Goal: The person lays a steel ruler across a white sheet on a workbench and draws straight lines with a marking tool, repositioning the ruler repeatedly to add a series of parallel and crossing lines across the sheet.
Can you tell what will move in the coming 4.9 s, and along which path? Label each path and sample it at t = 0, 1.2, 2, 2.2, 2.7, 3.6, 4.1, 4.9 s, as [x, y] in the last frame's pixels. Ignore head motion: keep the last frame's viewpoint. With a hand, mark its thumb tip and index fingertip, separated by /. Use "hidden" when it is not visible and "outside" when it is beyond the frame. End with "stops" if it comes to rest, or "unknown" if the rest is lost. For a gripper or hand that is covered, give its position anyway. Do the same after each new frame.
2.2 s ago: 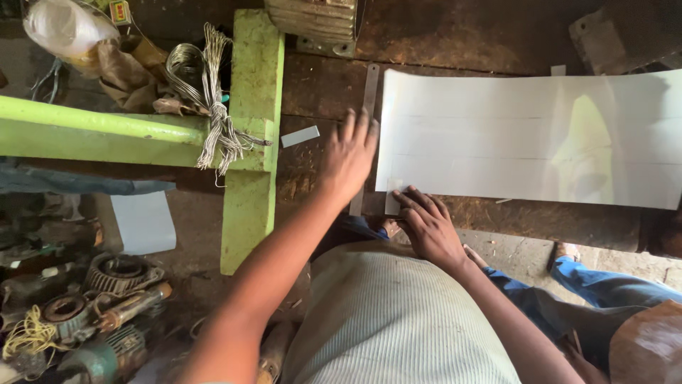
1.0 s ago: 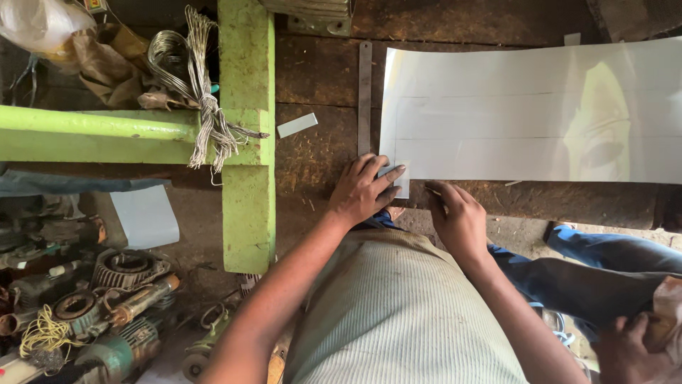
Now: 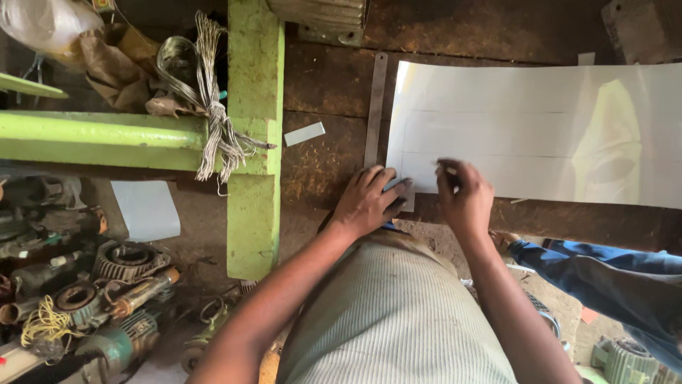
small folded white template strip: [407, 196] [416, 94] [420, 95] [417, 94] [409, 199] [407, 197] [408, 198] [499, 145]
short pencil: [444, 167] [442, 153] [448, 183] [450, 192] [454, 213] [424, 193] stops
left hand: [404, 202]/[407, 181] [412, 100]/[418, 75] [410, 102]/[419, 75] [410, 102]/[418, 77] [406, 209]/[408, 187] [401, 206]/[409, 184] [400, 205]/[408, 183] [375, 120]/[362, 112]
right hand: [438, 172]/[440, 163] [440, 157]/[442, 149] [433, 82]/[431, 74] [435, 102]/[433, 97] [452, 215]/[454, 206] [426, 193]/[427, 185] [426, 188]/[426, 179] [418, 190]/[441, 183]

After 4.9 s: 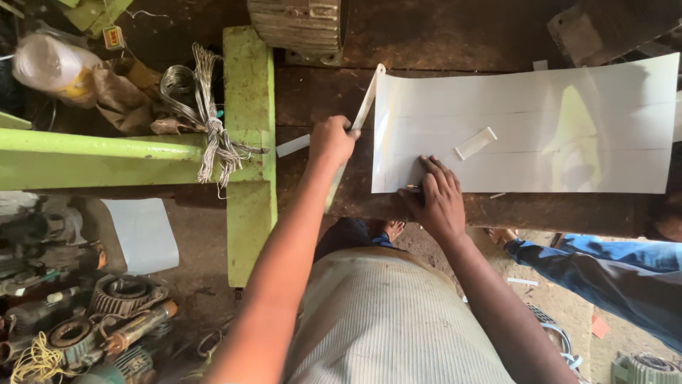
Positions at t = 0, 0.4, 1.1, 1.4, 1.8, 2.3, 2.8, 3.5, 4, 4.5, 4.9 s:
steel ruler: [356, 128] [387, 146] [390, 141] [390, 140] [390, 141] [389, 140] [390, 140] [393, 141] [395, 141] [383, 137] [378, 137]
small folded white template strip: [475, 143] [475, 143] [475, 143] [475, 143] [475, 143] [475, 143] [475, 143] [475, 143] [475, 143] [395, 202] [399, 199]
short pencil: [411, 189] [411, 189] [411, 189] [411, 189] [411, 189] [411, 189] [410, 167] [400, 79] [409, 125] [417, 172] [424, 210]
left hand: [360, 131]/[348, 125] [388, 138]/[374, 122] [388, 157]/[384, 101] [386, 166]/[383, 101] [383, 179]/[384, 102] [385, 181]/[386, 102] [385, 181]/[386, 102] [382, 182]/[381, 127] [387, 179]/[389, 103] [373, 165]/[390, 142] [397, 207]/[398, 186]
right hand: [404, 190]/[424, 183] [400, 196]/[422, 186] [396, 204]/[421, 185] [395, 205]/[420, 186] [394, 207]/[420, 186] [394, 207]/[420, 187] [415, 172]/[419, 167] [400, 90]/[400, 86] [446, 182]/[448, 177] [409, 221]/[406, 209] [428, 216]/[425, 206]

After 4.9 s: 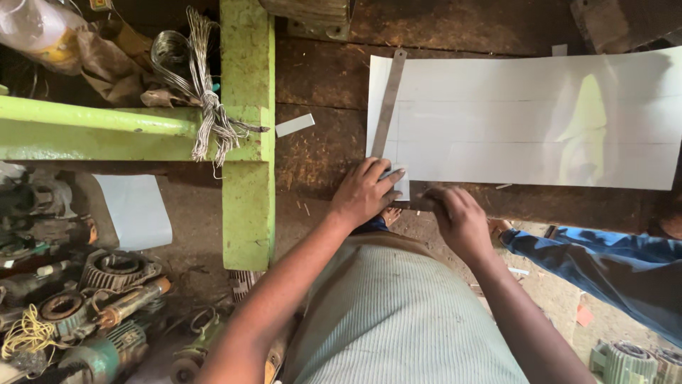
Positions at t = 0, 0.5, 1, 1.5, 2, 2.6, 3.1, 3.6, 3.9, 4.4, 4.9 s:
steel ruler: [385, 119] [385, 119] [385, 119] [385, 119] [385, 119] [385, 119] [385, 119] [385, 119] [385, 119] [382, 114] [404, 129]
small folded white template strip: [402, 185] [403, 184] [403, 184] [403, 183] [409, 107] [409, 82] [408, 82] [411, 84] [413, 87] [480, 110] [480, 110]
short pencil: [428, 197] [435, 195] [422, 179] [428, 162] [434, 146] [434, 145] [434, 142] [418, 72] [422, 95] [427, 133] [432, 170]
left hand: [398, 193]/[401, 171] [400, 193]/[404, 170] [398, 194]/[404, 171] [398, 194]/[404, 169] [409, 117]/[411, 91] [404, 96]/[409, 68] [404, 96]/[408, 68] [405, 96]/[410, 70] [402, 95]/[407, 72] [383, 116]/[386, 76] [405, 143]/[407, 80]
right hand: [431, 204]/[428, 193] [435, 200]/[434, 189] [425, 183]/[425, 173] [419, 186]/[418, 177] [433, 149]/[435, 142] [431, 148]/[435, 142] [433, 144]/[435, 138] [424, 77]/[423, 71] [427, 76]/[427, 73] [443, 163]/[453, 160] [412, 192]/[447, 166]

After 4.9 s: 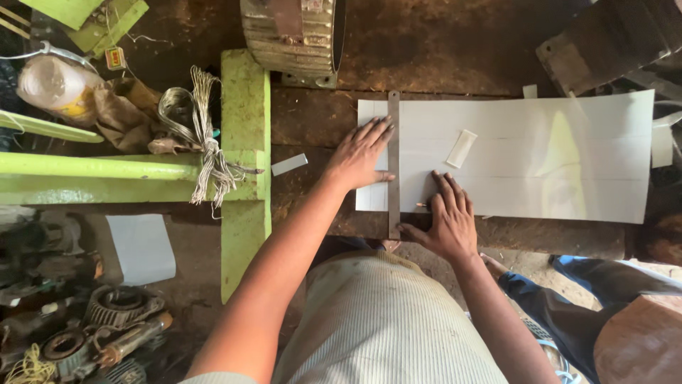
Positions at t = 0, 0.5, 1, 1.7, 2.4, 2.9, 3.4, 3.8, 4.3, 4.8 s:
steel ruler: [393, 165] [394, 162] [395, 162] [395, 161] [395, 160] [395, 159] [394, 158] [393, 162] [342, 156] [334, 147]
small folded white template strip: [460, 148] [460, 148] [460, 148] [460, 148] [460, 148] [460, 148] [460, 148] [458, 146] [388, 221] [383, 218]
short pencil: [421, 205] [421, 205] [421, 205] [421, 205] [419, 205] [405, 211] hidden hidden hidden [401, 228]
right hand: [402, 226]/[434, 200] [397, 231]/[433, 201] [397, 230]/[432, 200] [397, 231]/[431, 202] [415, 209]/[431, 201] [409, 217]/[405, 205] [406, 141]/[418, 152] [460, 165]/[464, 158] [393, 242]/[394, 233] [405, 236]/[405, 224]

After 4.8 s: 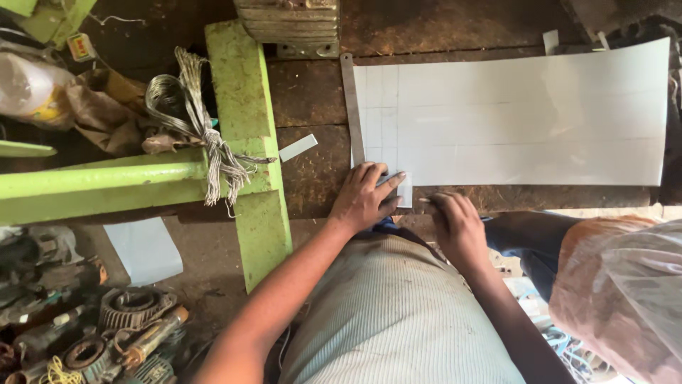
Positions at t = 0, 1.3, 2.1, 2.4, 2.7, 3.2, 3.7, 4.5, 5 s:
steel ruler: [355, 126] [355, 126] [355, 126] [355, 126] [355, 126] [355, 126] [390, 121] [418, 122] [418, 120]
large white sheet: [509, 123] [509, 123] [509, 123] [509, 123] [509, 123] [509, 123] [524, 129] [522, 122] [522, 122]
small folded white template strip: [405, 191] [403, 188] [406, 87] [406, 86] [408, 89] [403, 91] [499, 117] stops
short pencil: [426, 201] [439, 165] [442, 151] [437, 134] [418, 69] [423, 126] [428, 179] stops
left hand: [401, 201]/[402, 174] [396, 201]/[404, 177] [400, 99]/[406, 74] [400, 99]/[405, 75] [397, 106]/[404, 77] [396, 101]/[407, 76] [389, 152]/[388, 104] [397, 164]/[406, 88] [396, 165]/[408, 87]
right hand: [432, 208]/[430, 196] [434, 171]/[435, 162] [440, 156]/[441, 148] [437, 141]/[438, 132] [424, 82]/[421, 71] [417, 97]/[417, 90] [421, 186]/[441, 178] [404, 195]/[438, 176] [404, 195]/[437, 176]

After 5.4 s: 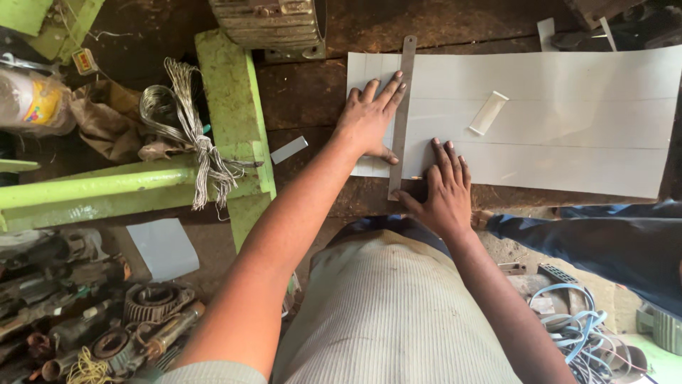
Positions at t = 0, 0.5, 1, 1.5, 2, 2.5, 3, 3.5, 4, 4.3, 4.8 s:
steel ruler: [402, 118] [402, 118] [401, 118] [404, 116] [405, 117] [405, 117] [362, 138] [349, 124] stops
small folded white template strip: [488, 113] [488, 113] [488, 113] [488, 113] [488, 113] [488, 113] [398, 191] [399, 188] [398, 189] [400, 190] [399, 183]
short pencil: [417, 178] [417, 178] [420, 175] [411, 160] hidden hidden hidden [436, 198] [427, 194] [410, 180] [429, 155]
left hand: [390, 168]/[399, 83] [391, 167]/[398, 82] [390, 165]/[399, 80] [392, 167]/[402, 82] [390, 166]/[405, 85] [391, 162]/[404, 83] [369, 179]/[348, 107] [403, 201]/[400, 175] [399, 200]/[402, 175] [397, 201]/[402, 176] [399, 197]/[405, 170]
right hand: [401, 193]/[430, 176] [402, 191]/[431, 171] [414, 179]/[432, 166] [410, 172]/[410, 165] [420, 80]/[421, 80] [446, 183]/[438, 170] [415, 214]/[414, 200] [435, 200]/[433, 191] [429, 199]/[427, 186] [413, 187]/[414, 177] [430, 161]/[427, 154]

